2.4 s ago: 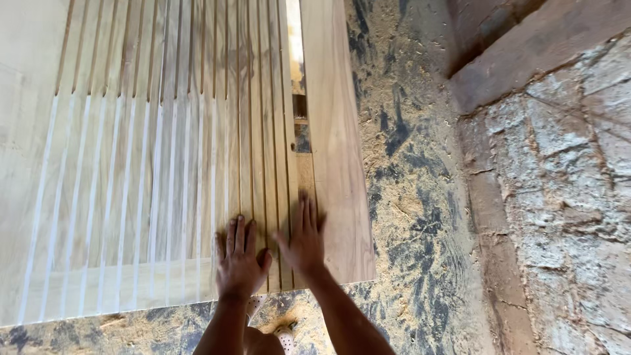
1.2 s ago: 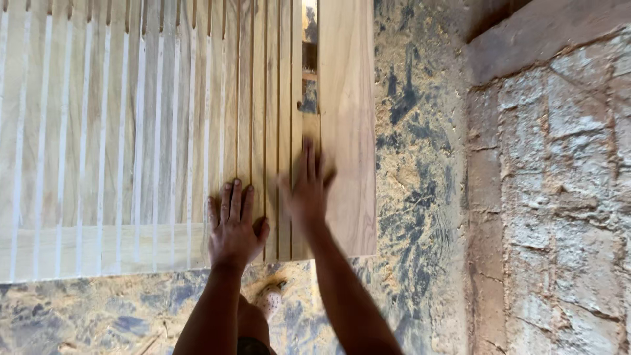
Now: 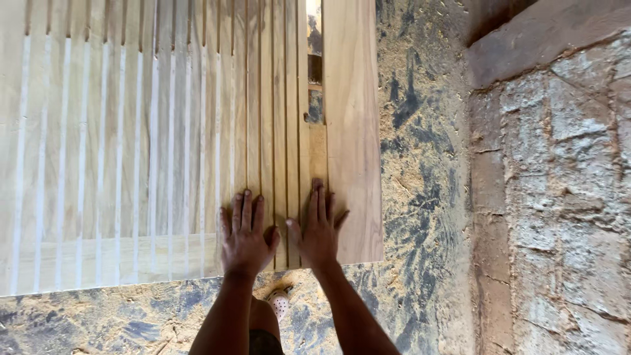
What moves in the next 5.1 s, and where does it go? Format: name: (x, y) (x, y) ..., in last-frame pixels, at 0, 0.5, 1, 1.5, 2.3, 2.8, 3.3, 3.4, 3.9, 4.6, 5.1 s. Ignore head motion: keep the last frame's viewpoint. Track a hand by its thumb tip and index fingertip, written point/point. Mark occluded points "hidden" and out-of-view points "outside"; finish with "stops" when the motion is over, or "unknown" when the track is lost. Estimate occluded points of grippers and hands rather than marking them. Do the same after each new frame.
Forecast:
reddish-brown folded sandpaper strip: (317, 185) (314, 188) (315, 183) (316, 227) (323, 196) (325, 196) (324, 192) (325, 229) (324, 226) (328, 185) (325, 192)
right hand: (286, 211)/(315, 180) (280, 214)/(312, 183) (282, 217)/(312, 183) (283, 261)/(314, 228) (292, 237)/(323, 208) (293, 234)/(325, 203) (294, 228)/(325, 198) (296, 266)/(325, 232) (294, 265)/(324, 228) (294, 214)/(327, 183) (294, 221)/(326, 189)

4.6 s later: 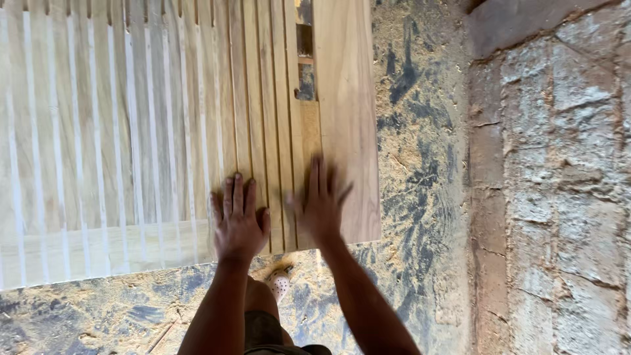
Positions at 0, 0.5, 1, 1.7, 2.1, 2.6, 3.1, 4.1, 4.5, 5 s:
reddish-brown folded sandpaper strip: (317, 161) (314, 169) (314, 189) (308, 128) (313, 227) (316, 234) (315, 207) (321, 142) (318, 191) (315, 179)
right hand: (283, 193)/(315, 159) (283, 199)/(315, 165) (286, 218)/(316, 184) (280, 156)/(307, 125) (284, 269)/(313, 229) (286, 272)/(315, 233) (288, 254)/(316, 217) (288, 168)/(320, 141) (288, 221)/(321, 188) (284, 214)/(318, 181)

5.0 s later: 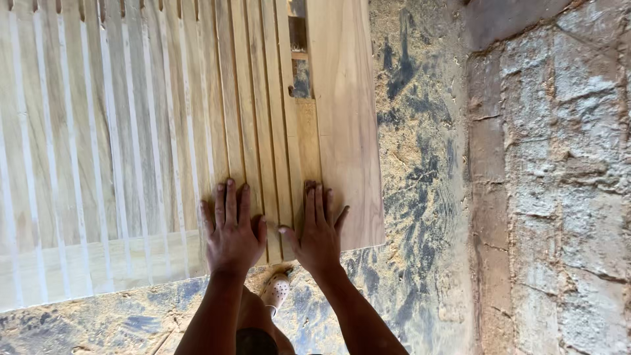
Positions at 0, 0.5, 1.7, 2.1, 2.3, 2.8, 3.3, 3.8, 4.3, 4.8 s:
reddish-brown folded sandpaper strip: (311, 187) (315, 181) (307, 154) (308, 164) (308, 128) (306, 129) (306, 143) (309, 145) (312, 130) (310, 115)
right hand: (279, 225)/(314, 190) (283, 216)/(317, 181) (275, 182)/(308, 150) (275, 193)/(308, 159) (272, 157)/(307, 125) (276, 160)/(305, 127) (277, 178)/(309, 143) (279, 178)/(310, 143) (280, 162)/(311, 127) (279, 144)/(311, 112)

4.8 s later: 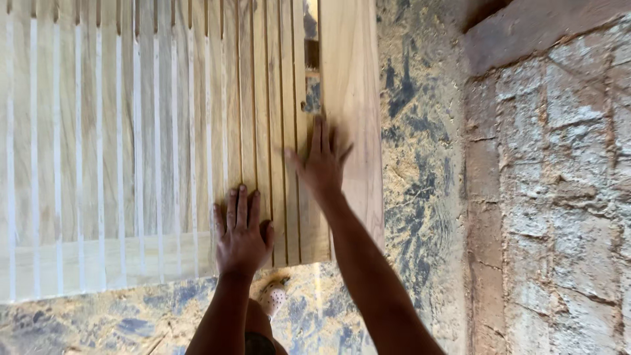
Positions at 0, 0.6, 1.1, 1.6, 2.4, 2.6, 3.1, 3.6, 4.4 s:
reddish-brown folded sandpaper strip: (319, 121) (320, 117) (323, 110) (323, 104) (316, 230) (315, 223) (326, 225) (327, 203) (322, 236)
right hand: (288, 148)/(320, 119) (286, 154)/(320, 122) (288, 144)/(323, 112) (285, 133)/(323, 103) (283, 275)/(318, 236) (289, 256)/(317, 223) (296, 256)/(327, 221) (297, 236)/(328, 205) (326, 257)/(339, 248)

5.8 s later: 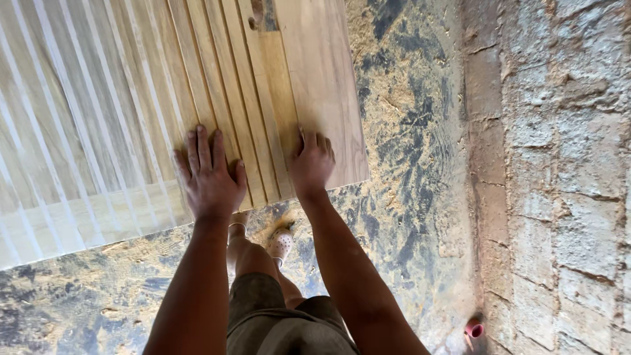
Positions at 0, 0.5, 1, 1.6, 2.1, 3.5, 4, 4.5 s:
reddish-brown folded sandpaper strip: (302, 135) (304, 143) (315, 195) hidden hidden hidden hidden hidden
left hand: (240, 165)/(216, 134) (241, 168)/(218, 137) (237, 162)/(215, 132) (231, 179)/(191, 154) (282, 169)/(254, 141) (294, 152)/(272, 120) stops
right hand: (303, 144)/(306, 145) (304, 144)/(307, 146) (314, 200)/(319, 196) (274, 188)/(274, 183) (317, 196)/(319, 186) (332, 175)/(333, 167) (329, 161)/(329, 158) (330, 164)/(329, 162)

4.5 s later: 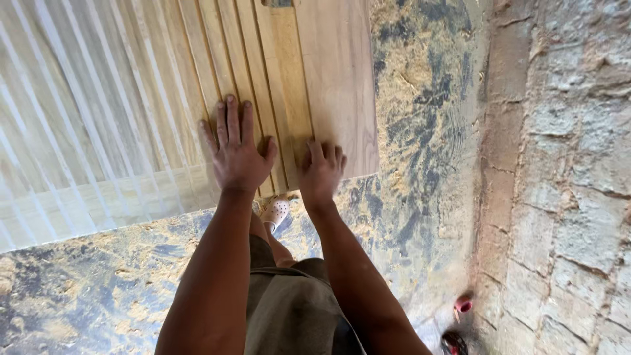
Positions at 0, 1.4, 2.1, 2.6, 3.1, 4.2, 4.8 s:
reddish-brown folded sandpaper strip: hidden hidden hidden hidden (318, 176) (304, 170) (302, 178)
right hand: (308, 154)/(308, 152) (307, 156)/(309, 152) (302, 100)/(306, 96) (314, 174)/(315, 168) (316, 173)/(316, 168) (303, 169)/(309, 158) (303, 177)/(301, 161)

